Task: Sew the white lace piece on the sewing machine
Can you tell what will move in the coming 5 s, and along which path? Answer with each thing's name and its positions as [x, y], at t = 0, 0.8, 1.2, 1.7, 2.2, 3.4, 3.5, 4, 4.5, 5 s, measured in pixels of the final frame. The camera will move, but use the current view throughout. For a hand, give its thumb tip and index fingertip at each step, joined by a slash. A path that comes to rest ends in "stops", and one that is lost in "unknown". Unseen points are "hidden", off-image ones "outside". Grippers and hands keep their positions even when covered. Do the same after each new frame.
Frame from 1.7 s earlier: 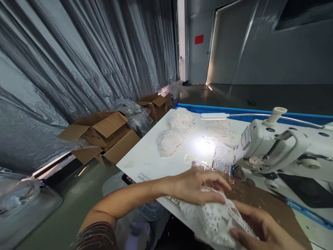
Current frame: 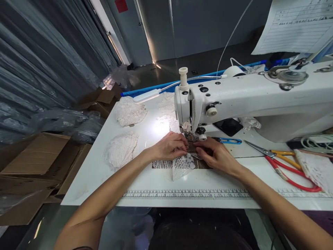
white lace piece: [178, 163] [175, 165] [176, 165] [168, 155] [175, 150] [176, 148] [176, 148] [173, 150] stops
blue thread snips: [228, 141] [228, 141] [228, 141] [228, 141] [228, 141] [228, 141] [228, 141] [219, 140] hidden hidden
left hand: [187, 155]/[185, 154] [182, 154]/[184, 151] [182, 152]/[185, 154] [182, 142]/[175, 141] [179, 159]/[180, 159] [183, 158]/[184, 158] [183, 158]/[184, 158] [182, 156]/[187, 157] [184, 150]/[181, 139] [183, 148]/[179, 136]
right hand: [198, 151]/[192, 146] [185, 164]/[191, 165] [183, 161]/[183, 163] [180, 154]/[181, 148] [192, 149]/[184, 144] [196, 152]/[187, 146] [200, 147]/[191, 144] [219, 145]/[217, 143] [191, 147]/[195, 154] [185, 146]/[189, 150]

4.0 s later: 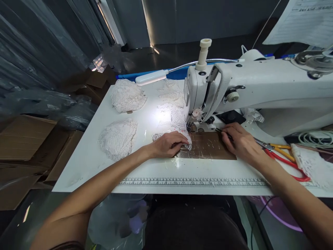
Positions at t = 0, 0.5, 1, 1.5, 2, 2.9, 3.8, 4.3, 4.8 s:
white lace piece: [176, 139] [177, 139] [176, 140] [172, 140] [172, 142] [170, 140] [170, 143] [170, 140] [175, 139]
blue thread snips: [222, 131] hidden hidden hidden [233, 132] stops
left hand: [184, 146]/[190, 147] [187, 139]/[184, 128] [186, 137]/[181, 126] [181, 132]/[180, 132] [180, 126]/[178, 127] [185, 129]/[186, 124] [177, 127]/[178, 131] [151, 112]/[159, 108] [178, 148]/[182, 142]
right hand: [222, 136]/[219, 134] [194, 137]/[197, 144] [188, 136]/[191, 140] [216, 133]/[216, 128] [193, 151]/[183, 144] stops

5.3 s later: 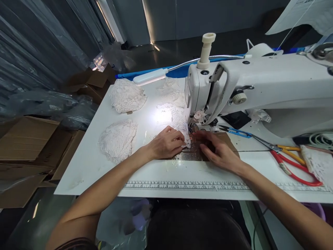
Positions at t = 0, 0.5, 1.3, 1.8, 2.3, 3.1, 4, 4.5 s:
left hand: [185, 146]/[185, 146] [185, 147]/[188, 145] [185, 149]/[186, 148] [184, 150]/[187, 150] [185, 150]/[186, 150] [186, 150]/[184, 140] [186, 139]/[189, 133] [186, 140]/[188, 133]
right hand: [202, 147]/[194, 135] [199, 157]/[187, 150] [200, 154]/[188, 148] [197, 145]/[187, 138] [201, 151]/[187, 146] [199, 151]/[188, 147] [199, 149]/[188, 143] [198, 147]/[188, 143]

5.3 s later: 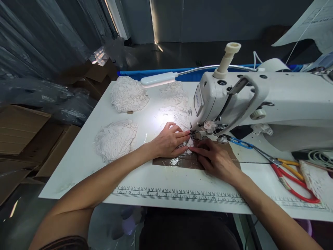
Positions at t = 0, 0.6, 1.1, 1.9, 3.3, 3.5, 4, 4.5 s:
white lace piece: [183, 136] [183, 133] [182, 129] [180, 128] [181, 127] [181, 126] [180, 126] [179, 128]
left hand: [188, 148]/[191, 140] [189, 148]/[190, 145] [189, 144]/[189, 138] [188, 147]/[190, 146] [190, 146]/[190, 145] [190, 145]/[188, 146] [190, 146]/[189, 146] [187, 153]/[190, 148]
right hand: [199, 156]/[190, 150] [200, 155]/[190, 149] [199, 150]/[191, 142] [207, 147]/[202, 144] [203, 147]/[195, 141] [201, 149]/[191, 142] [204, 150]/[193, 143] [199, 154]/[191, 146]

